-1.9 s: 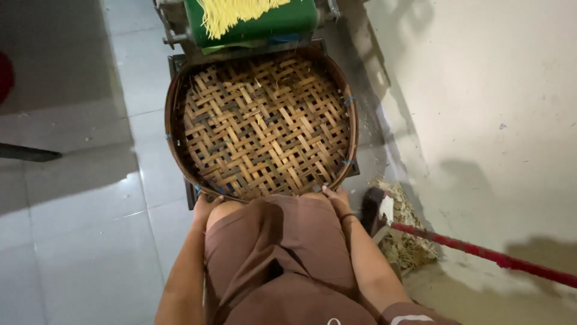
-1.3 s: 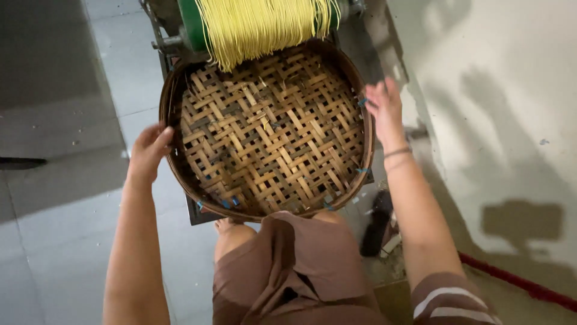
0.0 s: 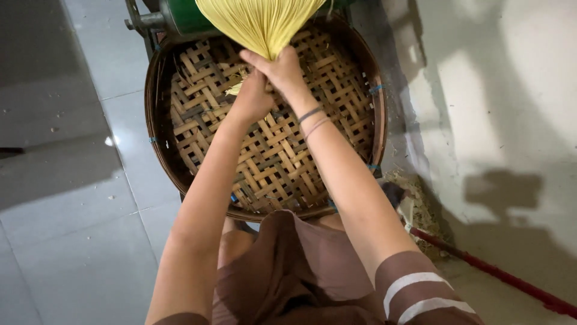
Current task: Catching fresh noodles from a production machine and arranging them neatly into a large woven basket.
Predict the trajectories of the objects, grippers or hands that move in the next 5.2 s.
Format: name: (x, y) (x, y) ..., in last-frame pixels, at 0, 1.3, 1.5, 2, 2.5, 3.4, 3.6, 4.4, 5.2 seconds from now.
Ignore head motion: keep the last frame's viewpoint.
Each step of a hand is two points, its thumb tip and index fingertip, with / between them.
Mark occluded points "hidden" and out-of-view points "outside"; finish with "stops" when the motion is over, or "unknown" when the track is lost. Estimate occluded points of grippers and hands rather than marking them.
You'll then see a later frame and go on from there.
bunch of fresh yellow noodles: (266, 32) (253, 91) (250, 94) (249, 103) (258, 106) (256, 111) (273, 116) (275, 111) (276, 89)
left hand: (265, 103)/(274, 63) (264, 140)/(268, 156) (260, 157)/(263, 167) (272, 182)/(262, 197) (263, 208)/(267, 197) (272, 190)/(267, 166) (247, 195)/(244, 178) (299, 123)/(285, 126) (343, 185)/(337, 167)
right hand: (242, 56)/(255, 52) (330, 188)/(327, 181) (336, 183)/(332, 177) (325, 207)/(322, 197) (345, 7)/outside (238, 136)/(240, 153) (263, 149)/(264, 159) (277, 195)/(283, 186) (278, 62)/(252, 68)

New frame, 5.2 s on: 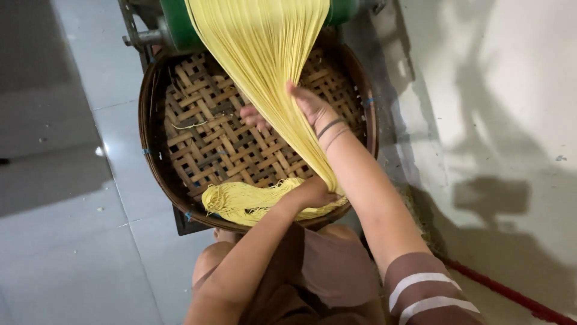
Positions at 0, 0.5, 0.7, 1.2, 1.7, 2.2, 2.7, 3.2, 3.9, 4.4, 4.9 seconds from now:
bunch of fresh yellow noodles: (281, 108) (325, 119) (325, 127) (298, 135) (242, 145) (248, 149) (258, 143) (224, 133) (240, 143) (281, 142) (278, 146)
left hand: (342, 198)/(335, 180) (319, 211)/(320, 203) (338, 187)/(307, 134) (302, 130)/(328, 110) (265, 131)/(263, 131) (262, 171)/(243, 173) (258, 196)/(250, 189) (223, 183)/(216, 174) (256, 157)/(262, 150) (307, 203)/(296, 210) (243, 197)/(241, 181)
right hand: (280, 79)/(254, 83) (327, 146)/(331, 152) (333, 170)/(331, 169) (347, 199)/(345, 190) (350, 181)/(350, 171) (333, 190)/(334, 175) (327, 44)/(300, 24) (195, 112)/(197, 123) (226, 202)/(222, 190) (300, 47)/(264, 48) (282, 87)/(272, 91)

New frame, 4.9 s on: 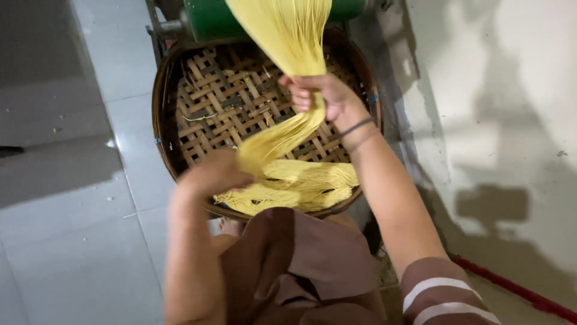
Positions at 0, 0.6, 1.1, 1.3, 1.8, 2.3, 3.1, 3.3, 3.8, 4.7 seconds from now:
bunch of fresh yellow noodles: (287, 135) (305, 148) (310, 167) (308, 169) (303, 170) (308, 164) (330, 156) (326, 129) (272, 150) (264, 157)
left hand: (252, 184)/(250, 169) (181, 163)/(181, 152) (207, 193)/(216, 176) (225, 197)/(229, 180) (228, 172)/(226, 158) (297, 73)/(262, 68) (373, 51)/(374, 57) (332, 53)/(334, 62) (244, 124)/(242, 124) (226, 164)/(214, 159)
right hand: (292, 78)/(282, 82) (365, 123)/(360, 122) (349, 151)/(349, 149) (355, 152)/(358, 148) (354, 160)/(358, 154) (350, 150)/(359, 136) (345, 109)/(342, 110) (347, 151)/(338, 144) (352, 160)/(354, 148) (337, 102)/(344, 71)

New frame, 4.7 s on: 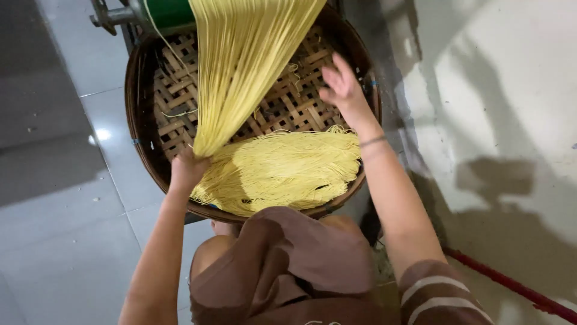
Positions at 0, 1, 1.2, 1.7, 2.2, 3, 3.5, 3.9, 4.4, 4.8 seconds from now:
bunch of fresh yellow noodles: (252, 149) (248, 144) (259, 147) (252, 143) (258, 141) (270, 138) (280, 142) (273, 144) (274, 142) (284, 141)
left hand: (212, 159)/(199, 154) (229, 95)/(229, 95) (248, 119)/(245, 118) (266, 180)/(255, 193) (277, 222)/(263, 222) (149, 147)/(137, 124) (179, 147)/(180, 122) (183, 157)/(182, 147) (252, 89)/(231, 46) (353, 35)/(329, 30)
right hand: (325, 92)/(334, 54) (189, 140)/(192, 127) (210, 169)/(215, 168) (304, 67)/(276, 54) (269, 76)/(218, 78) (375, 77)/(367, 76) (357, 96)/(361, 90) (353, 123)/(359, 119) (351, 131)/(363, 118) (347, 122)/(363, 100)

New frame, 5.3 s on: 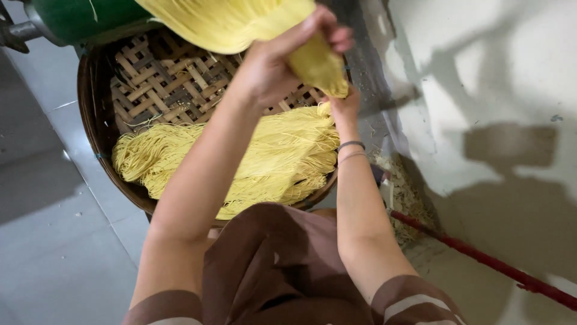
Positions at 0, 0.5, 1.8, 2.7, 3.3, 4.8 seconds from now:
bunch of fresh yellow noodles: (261, 140) (231, 132) (221, 140) (216, 132) (219, 138) (237, 129)
left hand: (319, 26)/(335, 25) (204, 100)/(192, 79) (189, 143)/(188, 137) (234, 150)/(229, 172) (263, 205)/(249, 220) (132, 159)/(118, 119)
right hand: (325, 88)/(326, 84) (335, 103)/(337, 86) (158, 103)/(171, 116) (273, 36)/(254, 43) (230, 59)/(162, 73) (298, 91)/(305, 84)

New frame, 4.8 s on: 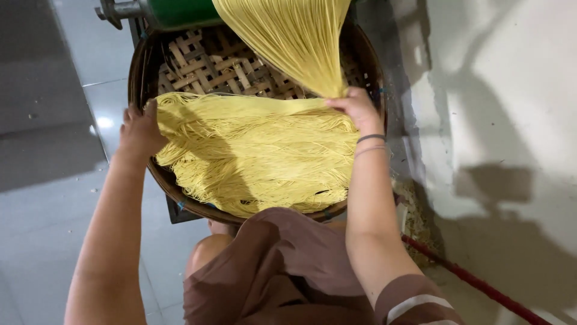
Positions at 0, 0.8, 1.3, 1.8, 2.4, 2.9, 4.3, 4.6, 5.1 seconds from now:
bunch of fresh yellow noodles: (266, 131) (267, 135) (270, 122) (278, 120) (269, 122) (259, 128) (269, 120) (268, 121) (259, 119)
left hand: (161, 143)/(155, 103) (161, 154)/(127, 127) (288, 53)/(262, 59) (317, 39)/(325, 22) (255, 67)/(247, 63) (251, 98)/(239, 85) (283, 93)/(261, 98) (281, 115)/(256, 100) (252, 161)/(246, 167)
right hand: (330, 104)/(338, 99) (332, 113)/(340, 105) (287, 60)/(313, 38) (329, 70)/(327, 68) (363, 88)/(376, 67) (344, 105)/(342, 92) (225, 138)/(234, 138) (227, 163)/(235, 157) (302, 87)/(300, 68)

